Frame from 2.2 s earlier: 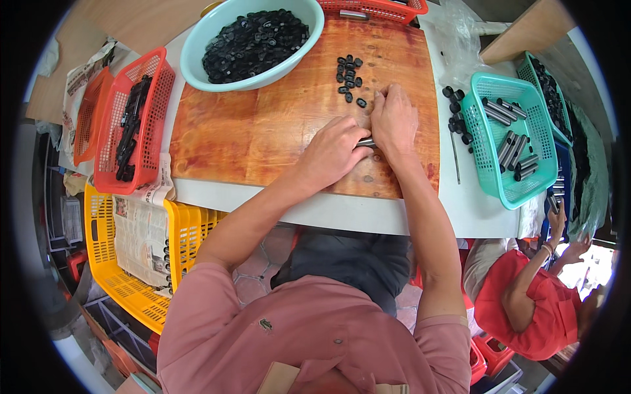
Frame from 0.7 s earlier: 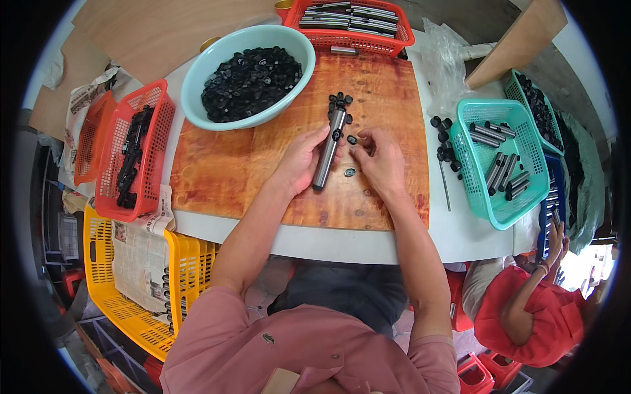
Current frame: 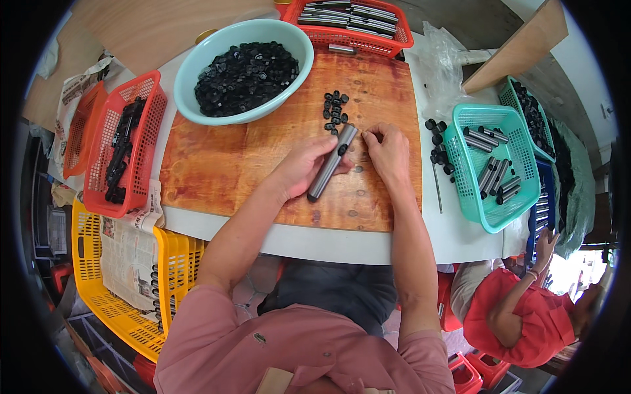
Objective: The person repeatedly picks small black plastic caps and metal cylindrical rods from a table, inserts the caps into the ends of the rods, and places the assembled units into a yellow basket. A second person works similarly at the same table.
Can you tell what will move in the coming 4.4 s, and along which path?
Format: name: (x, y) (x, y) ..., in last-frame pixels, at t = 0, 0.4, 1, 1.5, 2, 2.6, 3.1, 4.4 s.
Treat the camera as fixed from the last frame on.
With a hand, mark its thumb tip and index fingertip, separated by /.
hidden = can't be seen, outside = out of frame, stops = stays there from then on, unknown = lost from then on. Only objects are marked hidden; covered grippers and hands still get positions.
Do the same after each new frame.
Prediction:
metal tube with black end: (331, 163) (328, 156) (332, 159) (332, 156) (335, 161) (335, 163) (330, 171) (343, 175)
small black plastic cap: hidden (372, 135) (372, 143) (367, 139) (345, 145) (343, 147) hidden hidden
left hand: (332, 137)/(347, 144) (325, 128)/(343, 137) (328, 135)/(345, 140) (324, 132)/(347, 135) (331, 135)/(346, 134) (332, 136)/(346, 142) (340, 146)/(352, 156) (344, 184)/(346, 167)
right hand: (367, 134)/(371, 135) (375, 132)/(376, 130) (371, 150)/(378, 141) (368, 148)/(371, 136) (347, 153)/(350, 141) (345, 154)/(348, 143) (356, 140)/(359, 130) (364, 176)/(363, 167)

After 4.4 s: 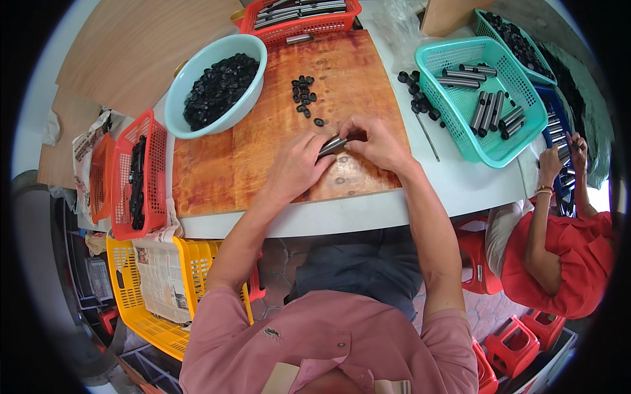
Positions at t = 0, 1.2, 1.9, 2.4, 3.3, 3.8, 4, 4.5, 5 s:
metal tube with black end: (327, 149) (336, 154) (156, 257) (202, 268) hidden hidden hidden hidden hidden
metal tube with black end: (478, 111) (478, 111) (478, 111) (478, 111) (478, 111) (478, 111) (478, 111) (468, 115) (472, 94)
left hand: (330, 157)/(327, 140) (339, 161)/(332, 151) (152, 248)/(134, 237) (204, 273)/(203, 261) (204, 267)/(208, 264) (203, 270)/(208, 268) (203, 269)/(208, 268) (201, 268)/(206, 268) (146, 253)/(146, 251)
right hand: (348, 145)/(344, 136) (341, 106)/(347, 108) (354, 93)/(360, 96) (355, 98)/(360, 99) (342, 112)/(344, 110) (351, 103)/(353, 98) (421, 76)/(425, 72) (471, 111)/(468, 106) (467, 101)/(461, 89)

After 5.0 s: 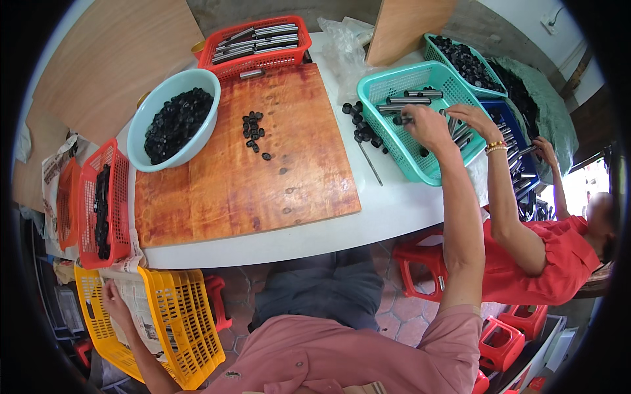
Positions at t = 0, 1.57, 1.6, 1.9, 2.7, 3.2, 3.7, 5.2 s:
metal tube with black end: (416, 118) (277, 158) (275, 157) (268, 155) (250, 153) (254, 155) (254, 154) (262, 159)
small black plastic cap: (266, 156) hidden hidden hidden (278, 138) (288, 140) hidden (299, 134)
left hand: (113, 283)/(113, 281) (261, 136)/(271, 135) (262, 136)/(272, 135) (257, 134)/(267, 134) (243, 132)/(254, 135) (249, 134)/(258, 135) (248, 133)/(258, 135) (254, 136)/(265, 137)
right hand: (412, 125)/(406, 115) (290, 164)/(284, 169) (287, 163)/(281, 168) (284, 160)/(280, 164) (279, 136)/(279, 131) (289, 134)/(293, 135) (295, 133)/(300, 133) (298, 140)/(301, 130)

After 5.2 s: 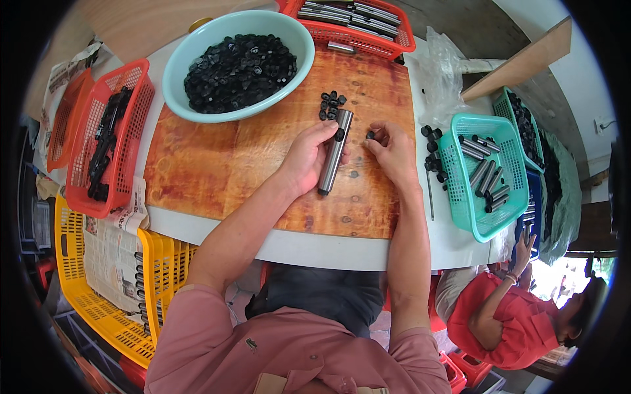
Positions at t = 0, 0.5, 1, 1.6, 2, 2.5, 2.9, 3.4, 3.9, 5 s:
metal tube with black end: (334, 153) (337, 152) (339, 156) (337, 166) (339, 165) (338, 166) (343, 169) (355, 162) (340, 173) (333, 180)
small black plastic cap: (371, 135) (362, 134) (348, 140) hidden hidden hidden hidden hidden hidden hidden
left hand: (332, 121)/(341, 126) (335, 128)/(346, 128) (340, 131)/(350, 124) (348, 141)/(358, 147) (350, 139)/(359, 161) (352, 139)/(359, 161) (356, 148)/(362, 163) (360, 170)/(360, 153) (334, 185)/(345, 164) (340, 189)/(337, 178)
right hand: (368, 142)/(373, 131) (362, 144)/(367, 130) (351, 148)/(354, 134) (362, 132)/(359, 130) (366, 132)/(359, 133) (366, 133)/(359, 136) (373, 137)/(364, 135) (376, 156)/(370, 145) (357, 178)/(354, 165) (344, 135)/(352, 136)

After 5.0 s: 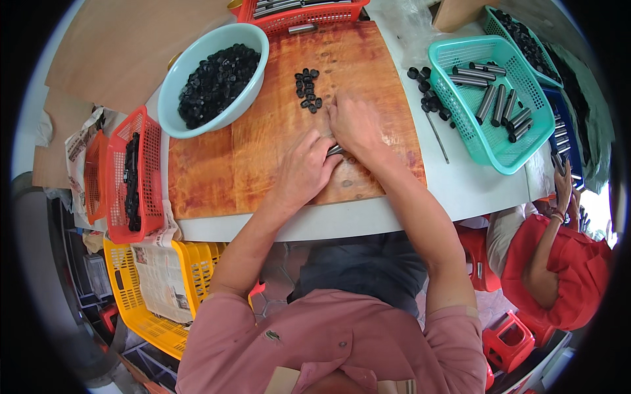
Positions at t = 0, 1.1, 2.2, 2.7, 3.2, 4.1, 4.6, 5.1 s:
metal tube with black end: (331, 152) (145, 249) hidden hidden hidden hidden hidden hidden
metal tube with black end: (468, 81) (468, 81) (468, 81) (468, 81) (468, 81) (469, 80) (486, 39) (353, 105)
left hand: (339, 158)/(331, 148) (150, 239)/(122, 221) (206, 264)/(205, 254) (199, 261)/(199, 253) (201, 262)/(201, 254) (197, 261)/(196, 254) (121, 236)/(122, 233) (347, 116)/(357, 103)
right hand: (330, 106)/(339, 105) (357, 86)/(363, 97) (347, 99)/(354, 104) (344, 104)/(347, 104) (470, 80)/(466, 74) (459, 80)/(456, 72) (507, 42)/(497, 33) (393, 114)/(385, 109)

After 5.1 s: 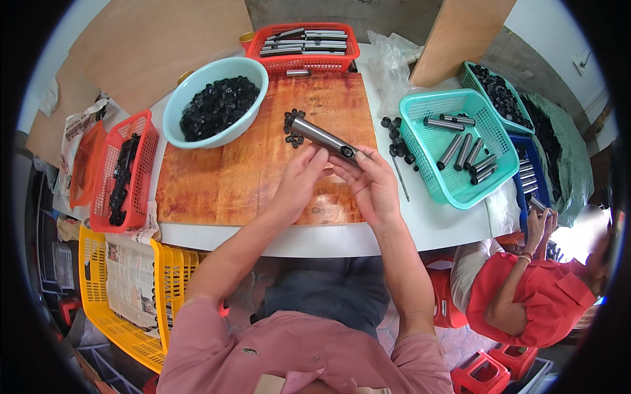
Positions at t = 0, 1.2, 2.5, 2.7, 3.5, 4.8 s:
metal tube with black end: (325, 140) (296, 134) (294, 146) (295, 138) (304, 136) (300, 130)
small black plastic cap: hidden hidden (331, 134) hidden hidden (327, 151)
left hand: (321, 151)/(332, 142) (311, 134)/(328, 132) (328, 148)/(348, 152) (315, 137)/(335, 137) (311, 136)/(325, 133) (320, 143)/(315, 131)
right hand: (359, 152)/(354, 148) (326, 166)/(325, 161) (334, 141)/(331, 129) (344, 151)/(341, 140) (339, 152)/(345, 145) (323, 156)/(332, 140)

